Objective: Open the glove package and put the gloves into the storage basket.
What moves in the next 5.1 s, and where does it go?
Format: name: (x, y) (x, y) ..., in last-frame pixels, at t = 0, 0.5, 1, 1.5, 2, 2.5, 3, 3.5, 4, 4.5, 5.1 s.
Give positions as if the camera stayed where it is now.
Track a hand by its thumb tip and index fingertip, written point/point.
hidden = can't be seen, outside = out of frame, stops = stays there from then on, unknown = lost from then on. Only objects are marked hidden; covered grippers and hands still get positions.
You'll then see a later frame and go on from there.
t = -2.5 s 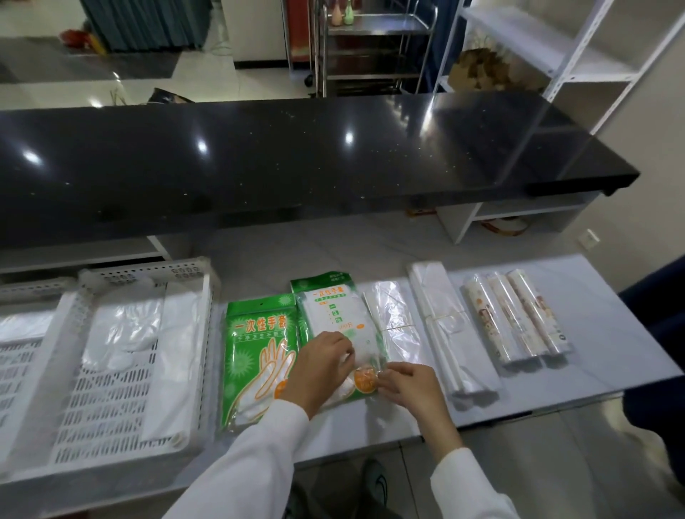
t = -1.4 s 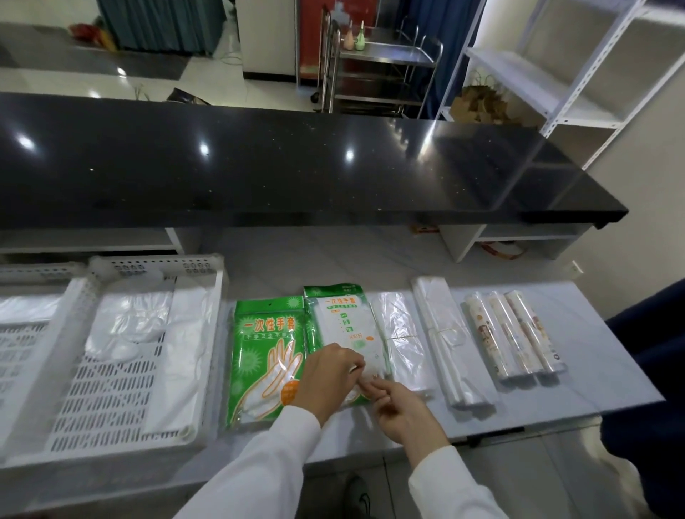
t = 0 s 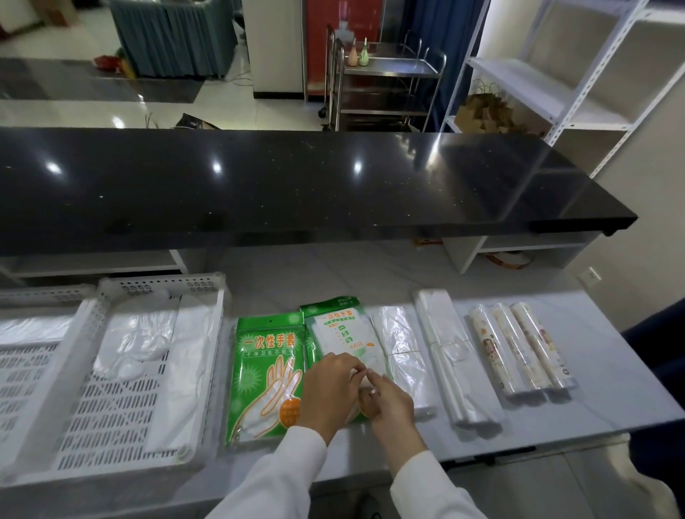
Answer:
left hand: (363, 363)/(362, 362) (360, 361)/(360, 362) (355, 355)/(354, 356) (345, 364)/(344, 364) (357, 394)/(352, 393) (361, 384)/(357, 385) (348, 419)/(349, 405) (356, 403)/(360, 367) (348, 413)/(371, 373) (371, 394)/(361, 385) (369, 382)/(363, 383)
right hand: (360, 376)/(369, 376) (363, 367)/(361, 370) (349, 366)/(354, 364) (348, 377)/(354, 364) (355, 400)/(369, 375) (363, 390)/(370, 380) (358, 383)/(366, 376) (359, 373)/(367, 366) (366, 376)/(367, 378) (363, 393)/(371, 379) (367, 389)/(375, 378)

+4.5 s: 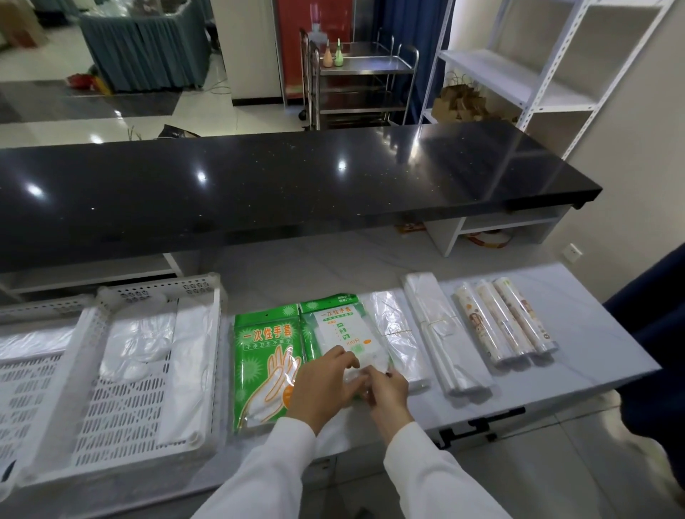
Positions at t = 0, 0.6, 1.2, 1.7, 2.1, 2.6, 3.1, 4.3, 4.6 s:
bundle of clear plastic gloves: hidden hidden (368, 375) (364, 374) (362, 377) (368, 391) (386, 386) (268, 335) (229, 349)
left hand: (366, 369)/(356, 363) (364, 360)/(359, 362) (353, 363)/(353, 366) (349, 361)/(349, 362) (345, 361)/(346, 363) (341, 350)/(343, 353) (346, 358)/(348, 362) (262, 331)/(257, 327) (212, 339)/(216, 332)
right hand: (360, 372)/(367, 359) (363, 368)/(370, 357) (367, 382)/(374, 376) (355, 375)/(369, 375) (355, 382)/(376, 375) (367, 399)/(380, 392) (392, 391)/(399, 376) (289, 354)/(292, 337) (242, 356)/(252, 335)

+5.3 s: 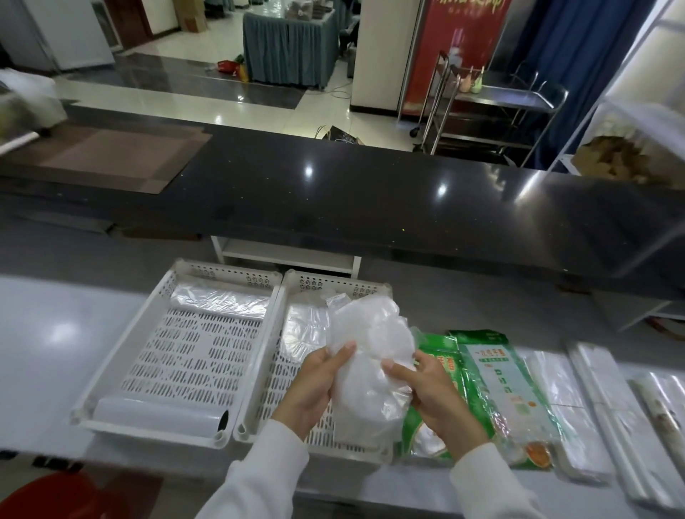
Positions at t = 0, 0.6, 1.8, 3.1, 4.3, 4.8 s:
bundle of clear plastic gloves: (369, 366) (363, 353) (317, 368) (301, 390) stops
left hand: (355, 343)/(359, 350) (349, 333)/(343, 336) (291, 353)/(286, 334) (288, 412)/(303, 412) (319, 386)/(323, 392) (392, 380)/(400, 385)
right hand: (381, 367)/(386, 354) (373, 353)/(375, 346) (317, 372)/(328, 352) (348, 373)/(344, 369) (372, 382)/(365, 376) (437, 385)/(431, 378)

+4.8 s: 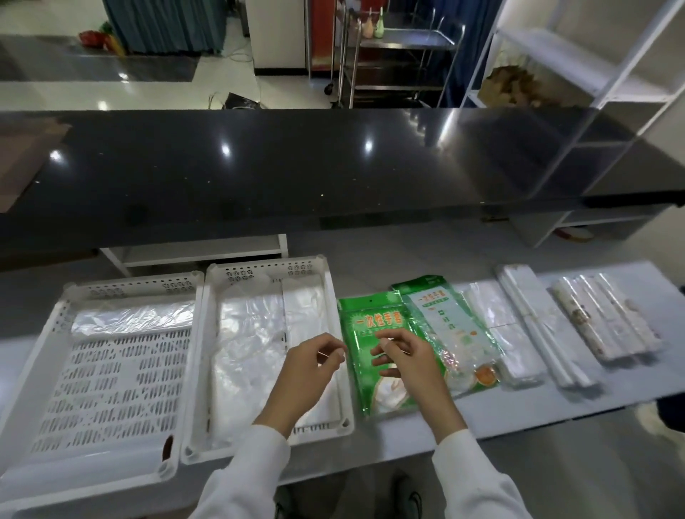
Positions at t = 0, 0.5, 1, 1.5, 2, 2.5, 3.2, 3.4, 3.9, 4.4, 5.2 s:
green glove package: (447, 324) (447, 324) (454, 332) (456, 336) (400, 305) (351, 230) (339, 166) stops
green glove package: (377, 348) (377, 348) (377, 348) (377, 348) (377, 348) (377, 348) (377, 348) (377, 348) (377, 348) (377, 348) (393, 353)
left hand: (339, 352)/(347, 355) (435, 348)/(436, 338) (458, 358)/(435, 340) (451, 349)/(443, 334) (382, 330)/(382, 321) (330, 263)/(328, 251) (307, 148)/(317, 162) (307, 146)/(292, 138) (313, 180)/(321, 168) (371, 288)/(383, 281) (386, 361)/(363, 336)
right hand: (384, 343)/(377, 339) (498, 332)/(491, 324) (506, 344)/(501, 336) (495, 331)/(490, 325) (445, 308)/(443, 302) (397, 240)/(396, 233) (372, 168)/(375, 163) (372, 162)/(376, 159) (411, 171)/(406, 169) (436, 279)/(432, 279) (424, 364)/(416, 351)

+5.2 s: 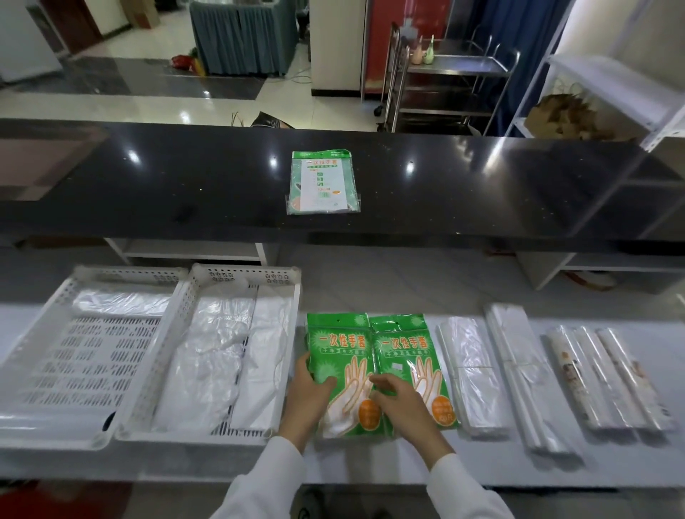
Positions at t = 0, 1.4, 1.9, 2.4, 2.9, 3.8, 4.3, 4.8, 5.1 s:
green glove package: (345, 375) (363, 347) (367, 346) (368, 358) (356, 355) (372, 350) (377, 347) (370, 345) (371, 346)
left hand: (331, 382)/(316, 352) (355, 351)/(363, 346) (354, 372)/(350, 349) (366, 419)/(357, 370) (368, 422)/(370, 382) (372, 402)/(372, 398) (371, 392)/(377, 378) (373, 387)/(381, 377) (376, 385)/(382, 374)
right hand: (371, 392)/(368, 377) (370, 349)/(363, 348) (382, 353)/(375, 354) (398, 406)/(407, 372) (427, 431)/(421, 417) (386, 432)/(391, 416) (381, 407)/(389, 395) (376, 388)/(383, 385) (378, 385)/(382, 384)

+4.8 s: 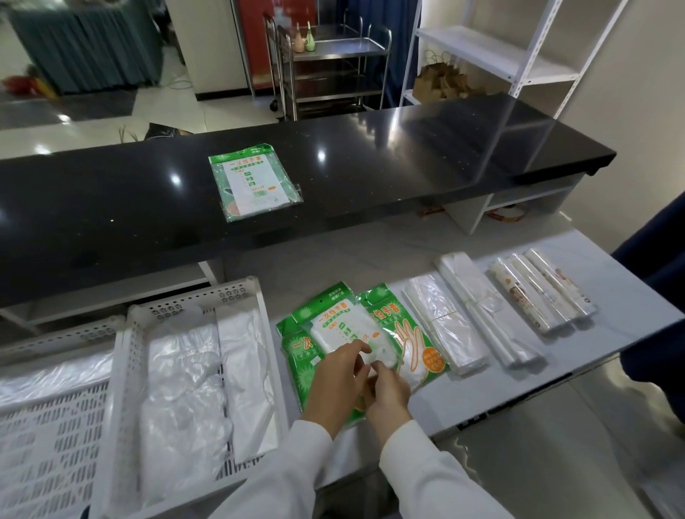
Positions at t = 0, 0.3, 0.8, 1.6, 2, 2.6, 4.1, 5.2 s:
green glove package: (342, 332) (343, 331) (342, 329) (336, 326) (337, 329) (346, 347) (348, 352) (344, 318)
bundle of clear plastic gloves: hidden hidden hidden hidden hidden (371, 368) (460, 381) (287, 328)
left hand: (369, 365)/(372, 352) (370, 361)/(373, 349) (367, 360)/(370, 352) (361, 360)/(367, 349) (356, 358)/(354, 364) (322, 339)/(315, 324) (321, 337)/(310, 315) (264, 327)/(272, 321)
right hand: (369, 366)/(375, 360) (369, 362)/(373, 360) (369, 360)/(371, 355) (368, 363)/(372, 346) (358, 369)/(366, 351) (377, 385)/(391, 362) (488, 398)/(490, 375) (307, 342)/(314, 325)

